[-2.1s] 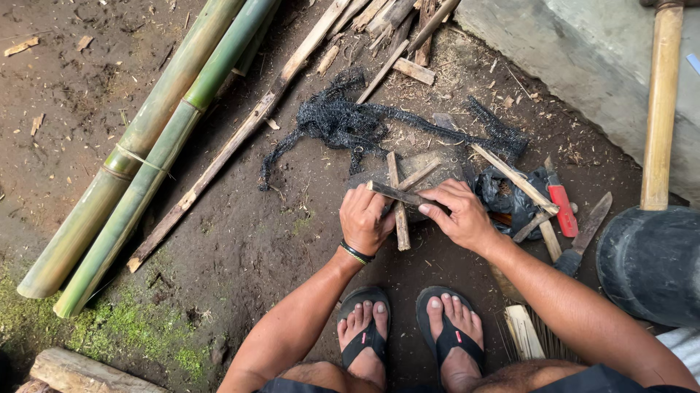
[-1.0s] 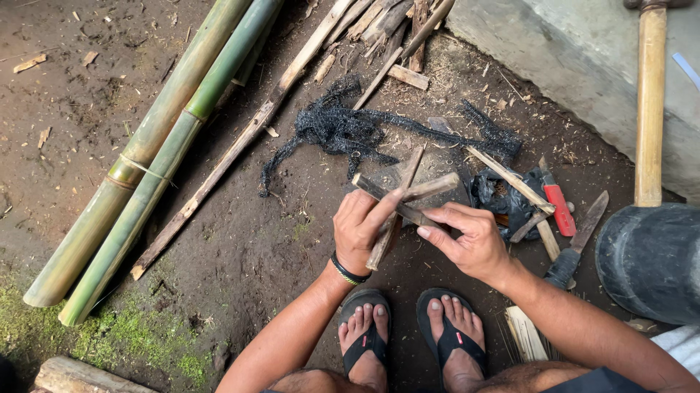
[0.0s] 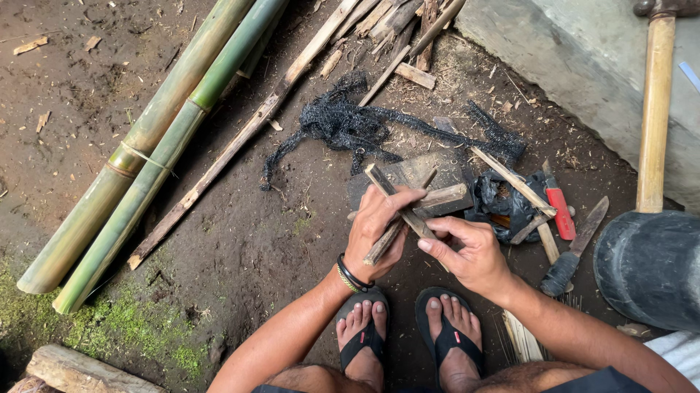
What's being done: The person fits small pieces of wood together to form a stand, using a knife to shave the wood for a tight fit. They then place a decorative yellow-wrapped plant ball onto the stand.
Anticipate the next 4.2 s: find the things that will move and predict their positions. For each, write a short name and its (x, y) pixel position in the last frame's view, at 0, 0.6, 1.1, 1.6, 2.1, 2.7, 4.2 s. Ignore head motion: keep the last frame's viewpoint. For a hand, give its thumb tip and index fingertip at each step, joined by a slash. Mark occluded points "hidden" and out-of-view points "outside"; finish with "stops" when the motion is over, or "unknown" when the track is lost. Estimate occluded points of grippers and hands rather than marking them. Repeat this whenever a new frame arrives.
wooden cross of two sticks: (400, 212) (400, 216) (402, 223) (400, 226) (397, 222) (399, 223) (402, 228)
dark wooden stick: (407, 214) (410, 219) (412, 232) (411, 235) (415, 231) (418, 234) (421, 236)
left hand: (406, 222)/(418, 193) (404, 227)/(420, 200) (414, 239)/(423, 215) (416, 246)/(428, 220) (412, 245)/(425, 222) (418, 248)/(427, 223) (416, 253)/(432, 228)
right hand: (423, 243)/(424, 226) (422, 251)/(423, 239) (420, 262)/(422, 250) (421, 263)/(423, 246) (437, 247)/(439, 220) (430, 260)/(430, 237) (426, 259)/(428, 242)

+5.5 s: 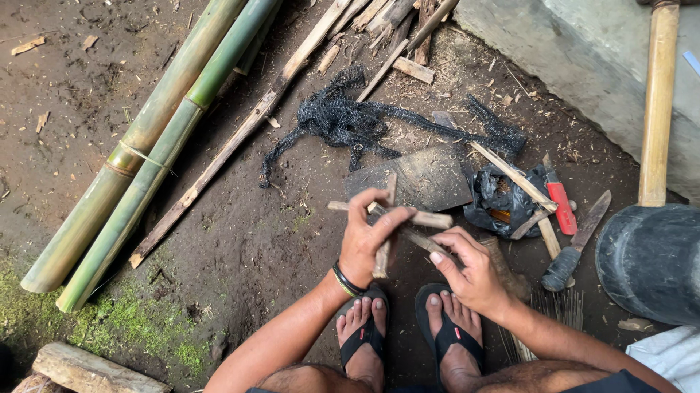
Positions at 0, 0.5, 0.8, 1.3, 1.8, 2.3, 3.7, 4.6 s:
wooden cross of two sticks: (386, 214) (373, 205) (373, 205) (374, 205) (388, 213) (383, 201) (405, 196) (404, 193)
dark wooden stick: (418, 238) (423, 245) (422, 245) (418, 264) stops
left hand: (400, 233)/(408, 209) (382, 218)/(392, 195) (382, 224)/(393, 197) (383, 221)/(403, 204) (400, 233)/(419, 217) (396, 220)/(413, 198) (402, 203)/(411, 177) (405, 199)/(409, 178)
right hand: (436, 254)/(435, 241) (440, 266)/(441, 252) (440, 265)/(440, 251) (440, 269)/(439, 254) (442, 231)/(434, 221) (425, 238)/(427, 230) (465, 268)/(466, 262) (504, 194)/(505, 188)

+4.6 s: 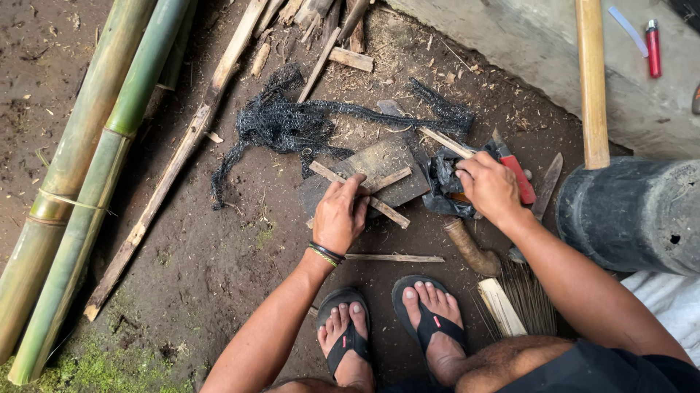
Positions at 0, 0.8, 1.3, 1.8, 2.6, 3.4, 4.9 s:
right hand: (460, 174)/(460, 167) (437, 176)/(435, 171) (385, 186)/(383, 181) (466, 168)/(472, 159) (467, 173)/(466, 167) (484, 159)/(483, 156) (376, 191)/(374, 185)

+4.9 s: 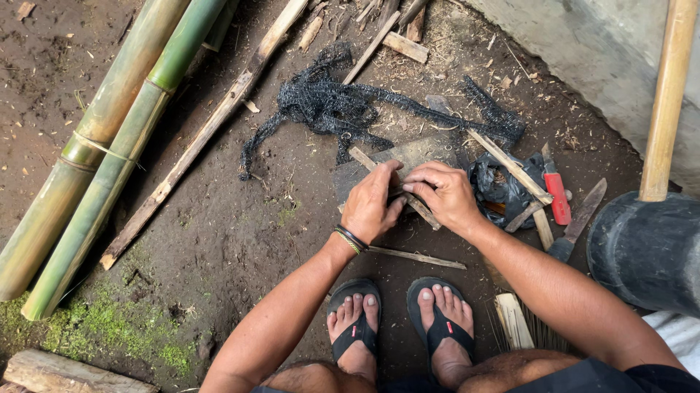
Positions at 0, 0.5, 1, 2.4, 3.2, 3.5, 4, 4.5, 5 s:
small pick hammer: (541, 225) (541, 225) (541, 225) (577, 237) (458, 219) (484, 238) (452, 223) (475, 236) (443, 212)
left hand: (400, 200)/(398, 164) (398, 192)/(395, 162) (396, 192)/(397, 167) (399, 193)/(395, 191) (400, 194)/(398, 174) (398, 194)/(396, 173) stops
right hand: (410, 185)/(408, 179) (409, 192)/(404, 184) (408, 196)/(405, 187) (567, 252)/(570, 248) (459, 238)/(463, 215) (474, 250)/(485, 225) (448, 245)/(453, 231) (465, 244)/(473, 226) (445, 239)/(448, 218)

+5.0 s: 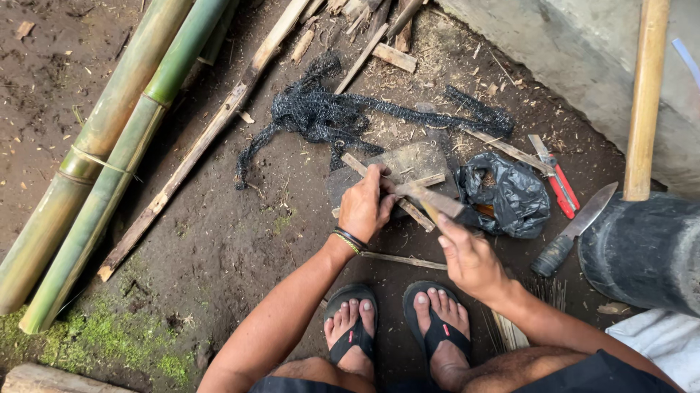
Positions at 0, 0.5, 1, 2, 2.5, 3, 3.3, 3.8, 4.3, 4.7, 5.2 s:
wooden cross of two sticks: (388, 192) (390, 192) (390, 193) (390, 192) (389, 193) (389, 191) (390, 191) (393, 173) (380, 186) (415, 215) (410, 220)
small pick hammer: (435, 214) (444, 213) (471, 227) (436, 227) (436, 210) (449, 240) (445, 219) (533, 200) (444, 240) (456, 243) (456, 243)
left hand: (392, 195)/(386, 172) (391, 200)/(394, 163) (391, 199)/(385, 160) (390, 200)/(386, 164) (386, 198)/(384, 162) (388, 197)/(384, 162) (386, 199)/(385, 159) (388, 183)/(368, 140) (377, 195)/(383, 164) (413, 226)/(422, 198) (415, 235)/(421, 207)
right hand: (438, 241)/(441, 220) (448, 240)/(453, 214) (463, 246)/(472, 223) (439, 243)/(437, 230) (446, 242)/(446, 222) (445, 248)/(460, 244) (447, 245)/(453, 224) (512, 234)/(541, 214) (462, 257)/(460, 237) (440, 266)/(435, 233) (432, 260)/(426, 240)

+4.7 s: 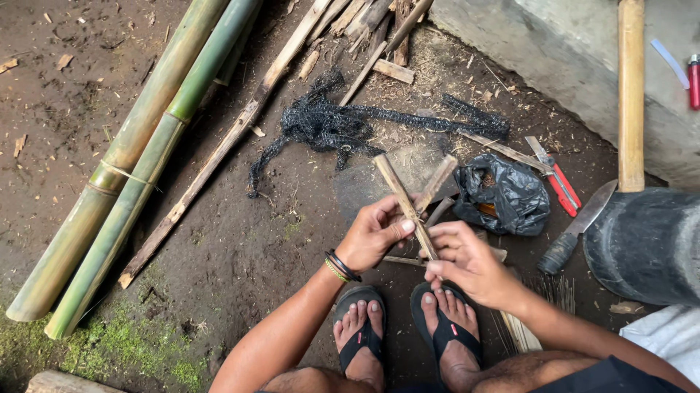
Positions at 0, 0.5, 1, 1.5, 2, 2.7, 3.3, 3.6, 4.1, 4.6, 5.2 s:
wooden cross of two sticks: (413, 214) (410, 220) (376, 194) (375, 189) (383, 191) (387, 190) (384, 191) (384, 193) (392, 191) (473, 110) (549, 35)
dark wooden stick: (413, 262) (413, 262) (412, 261) (458, 200) (399, 189) (398, 190) (396, 192) (395, 192) (400, 194) (483, 118) (570, 37)
large long-handled hammer: (631, 87) (631, 87) (631, 87) (631, 87) (631, 87) (631, 87) (631, 87) (631, 87) (631, 87) (656, 85) (658, 76)
left hand: (411, 225)/(420, 198) (414, 233)/(420, 208) (378, 200)/(373, 181) (379, 197)/(375, 171) (382, 202)/(383, 178) (393, 212)/(388, 175) (381, 208)/(387, 172) (384, 210)/(385, 177) (398, 198)/(391, 173) (480, 115)/(476, 98) (571, 27)/(566, 18)
right hand: (439, 264)/(434, 232) (434, 260)/(428, 241) (441, 273)/(434, 256) (460, 215)/(462, 203) (423, 194)/(419, 181) (421, 196)/(411, 176) (418, 198)/(410, 178) (420, 195)/(409, 176) (425, 202)/(412, 180) (590, 149)/(631, 107) (630, 128)/(642, 97)

